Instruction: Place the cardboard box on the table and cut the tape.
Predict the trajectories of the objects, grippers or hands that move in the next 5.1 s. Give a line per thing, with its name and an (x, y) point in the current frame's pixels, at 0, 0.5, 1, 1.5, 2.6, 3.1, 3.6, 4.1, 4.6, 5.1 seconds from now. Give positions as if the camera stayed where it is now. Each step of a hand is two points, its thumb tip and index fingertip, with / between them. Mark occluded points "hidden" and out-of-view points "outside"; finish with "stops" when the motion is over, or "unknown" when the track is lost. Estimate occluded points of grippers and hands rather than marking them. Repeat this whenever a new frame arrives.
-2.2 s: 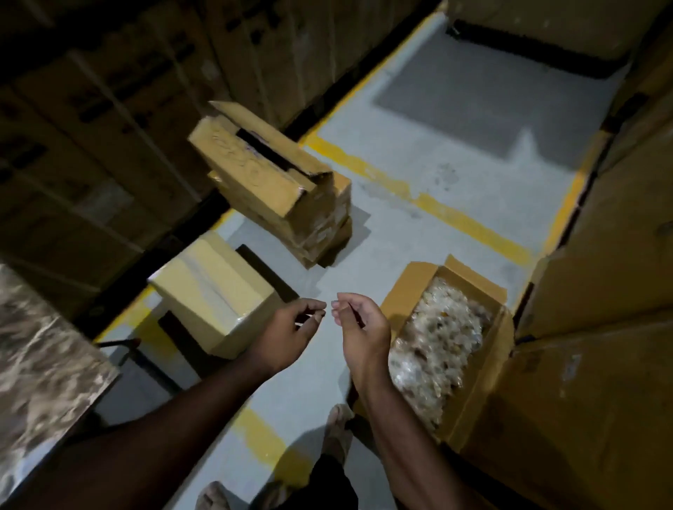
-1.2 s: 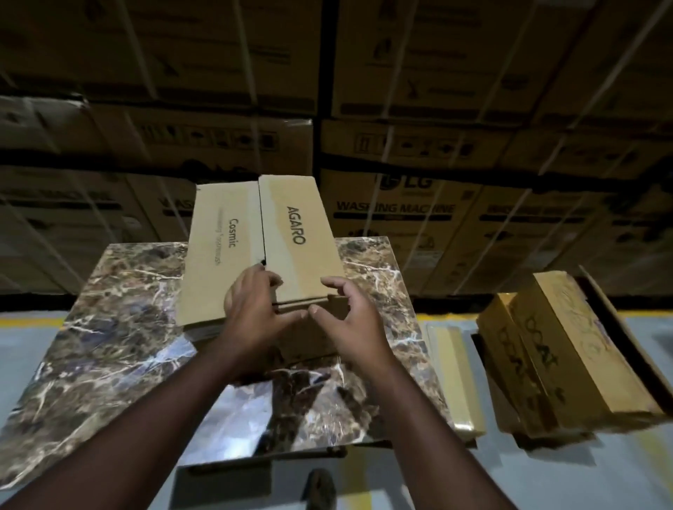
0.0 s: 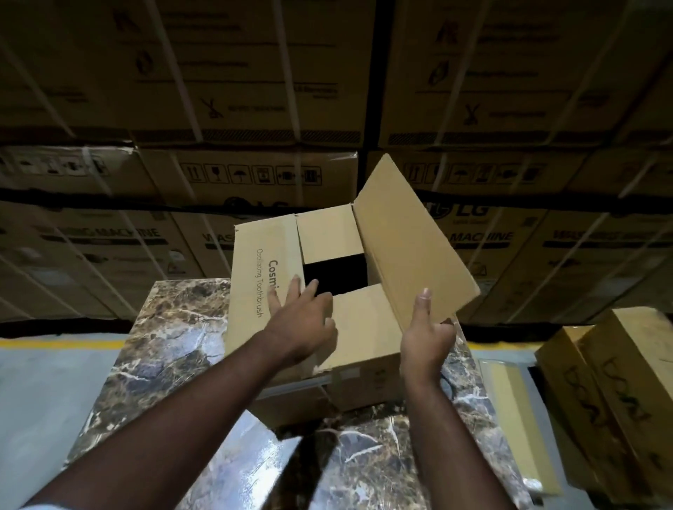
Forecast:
AGARO printed cardboard box: (331, 305) (337, 311) (318, 336) (309, 325) (291, 312) (306, 328) (326, 314) (315, 296) (312, 299) (327, 311)
left hand: (329, 319)/(329, 294) (212, 328)/(216, 279) (269, 354)/(275, 326) (274, 380)/(276, 361) (235, 341)/(203, 353) (202, 315)/(178, 295) (263, 427)/(243, 349) (211, 390)/(218, 346) (202, 390)/(213, 334) (232, 415)/(223, 339)
right hand: (429, 291)/(422, 313) (461, 272)/(455, 310) (275, 305)/(269, 305) (219, 318)/(252, 273) unknown

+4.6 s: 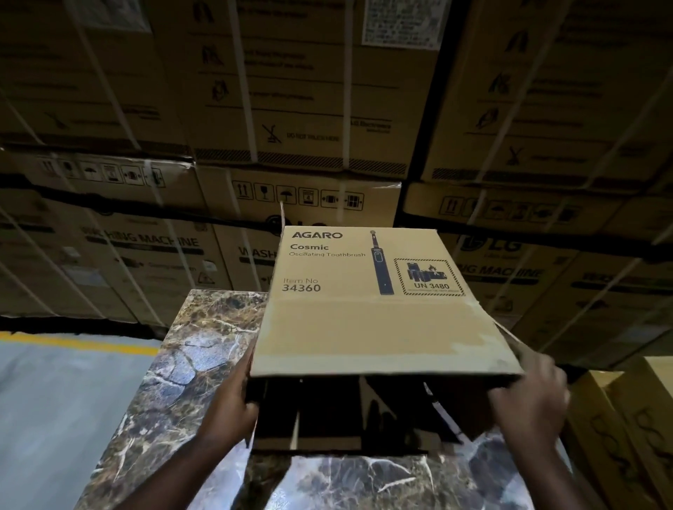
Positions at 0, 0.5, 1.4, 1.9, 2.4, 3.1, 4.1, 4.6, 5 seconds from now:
AGARO printed cardboard box: (373, 321) (392, 333) (293, 336) (305, 368) (317, 397) (297, 382) (296, 369) (270, 381) (276, 389)
left hand: (252, 402)/(267, 347) (293, 429)/(284, 352) (200, 343)/(195, 349) (213, 412)/(214, 411) (203, 464)/(206, 474) (339, 425)/(329, 367) (319, 360)/(260, 326) (297, 377)/(246, 342) (298, 392)/(247, 345)
right hand: (500, 394)/(509, 368) (478, 353)/(503, 324) (367, 349)/(387, 315) (347, 342)/(371, 312) (308, 369)/(336, 324) (379, 367)/(390, 362) (355, 437)/(372, 432) (368, 337)/(373, 369) (346, 359)/(339, 385)

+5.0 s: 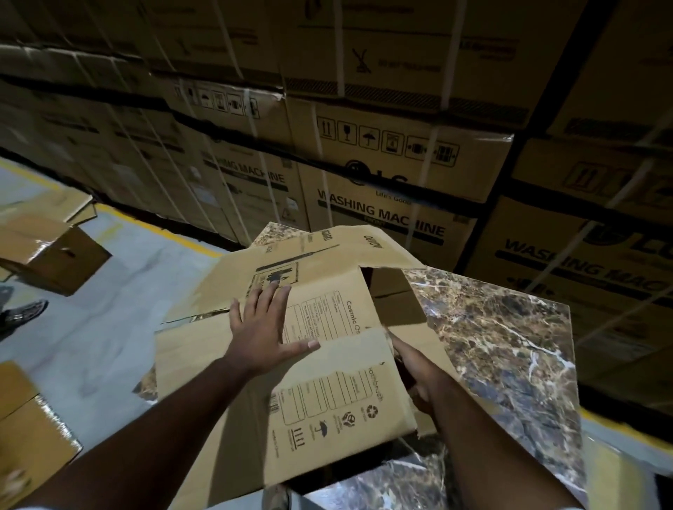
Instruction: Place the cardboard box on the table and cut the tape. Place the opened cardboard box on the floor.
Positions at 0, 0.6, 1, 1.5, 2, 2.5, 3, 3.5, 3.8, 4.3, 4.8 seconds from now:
AGARO printed cardboard box: (300, 331) (319, 351) (324, 352) (298, 347) (163, 310) (111, 259) (113, 252) (166, 270) (191, 312) (182, 328) (182, 328)
left hand: (316, 341)/(284, 283) (324, 424)/(311, 360) (323, 430)/(314, 362) (292, 397)/(296, 358) (129, 364)/(141, 346) (33, 308)/outside (75, 274)/(86, 276) (130, 295)/(137, 297) (162, 329)/(167, 335) (152, 374)/(154, 373) (89, 297)/(94, 298)
right hand: (378, 326)/(367, 349) (415, 387)/(433, 359) (395, 449)/(430, 455) (357, 419)/(350, 422) (151, 390)/(162, 380) (95, 312)/(99, 308) (101, 278)/(109, 276) (167, 316)/(166, 316) (187, 343)/(197, 351) (186, 389)/(186, 388) (102, 299)/(104, 295)

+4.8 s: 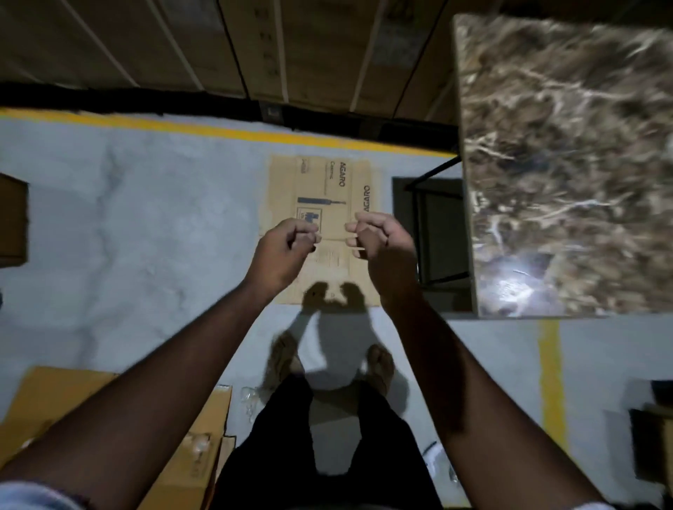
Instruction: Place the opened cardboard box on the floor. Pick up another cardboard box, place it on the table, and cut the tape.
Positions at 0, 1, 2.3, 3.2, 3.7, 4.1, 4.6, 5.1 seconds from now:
left hand: (315, 237)/(317, 234) outside outside outside outside outside outside outside
right hand: (364, 228)/(356, 222) outside outside outside outside outside outside outside

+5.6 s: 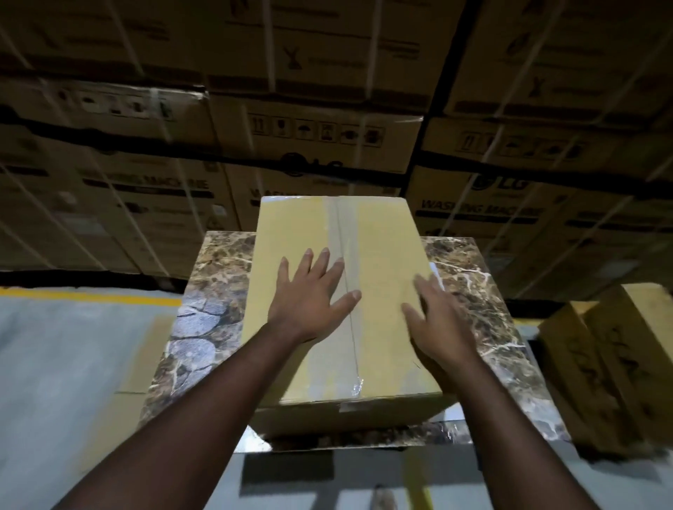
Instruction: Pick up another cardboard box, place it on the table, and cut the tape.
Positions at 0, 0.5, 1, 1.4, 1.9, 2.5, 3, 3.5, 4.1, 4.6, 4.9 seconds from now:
plain yellowish taped cardboard box: (342, 310) (345, 305) (345, 305) (345, 305) (345, 305) (345, 305) (345, 305) (353, 306) (373, 300) stops
left hand: (356, 289)/(341, 256) (352, 286)/(342, 257) (353, 292)/(345, 265) (359, 309)/(366, 292) (368, 363)/(382, 347) (373, 378)/(377, 363) (360, 418)/(390, 357) (364, 405)/(391, 355) (392, 368)/(417, 345) (390, 350)/(405, 342) (392, 352)/(405, 344)
right hand: (404, 302)/(417, 273) (370, 299)/(394, 257) (368, 307)/(397, 261) (378, 355)/(407, 294) (385, 380)/(422, 310) (383, 371)/(430, 302) (431, 413)/(438, 382) (377, 417)/(383, 410) (407, 394)/(410, 385) (395, 392)/(418, 379) (415, 388)/(421, 381)

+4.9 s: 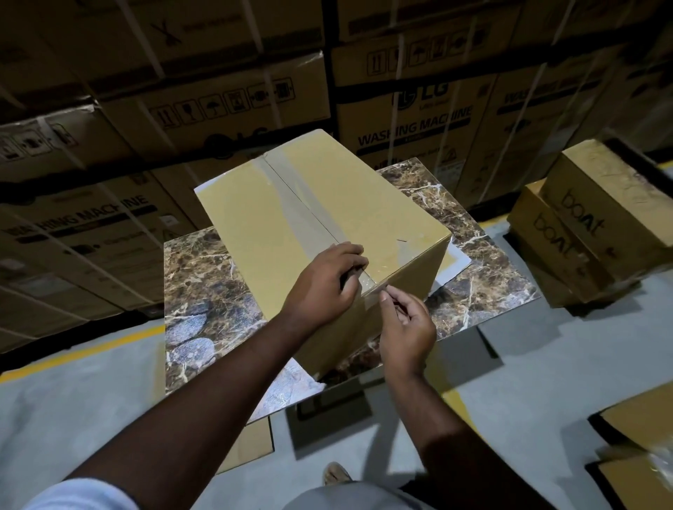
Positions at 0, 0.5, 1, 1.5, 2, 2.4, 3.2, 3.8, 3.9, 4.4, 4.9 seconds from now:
left hand: (352, 273)/(363, 263) (352, 273)/(364, 262) (371, 280)/(365, 262) (372, 291)/(369, 252) (435, 264)/(428, 215) (439, 264)/(430, 222) (448, 257)/(435, 238) (449, 255)/(441, 252) (452, 253)/(441, 251) (453, 255)/(448, 252) (452, 251)/(444, 248)
right hand: (385, 296)/(387, 288) (375, 302)/(385, 289) (385, 299)/(387, 290) (450, 237)/(453, 232) (435, 263)/(437, 242) (449, 257)/(448, 249) (457, 249)/(457, 249) (448, 265)/(444, 255) (446, 264)/(444, 259) (457, 258)/(453, 252) (453, 256)/(438, 239)

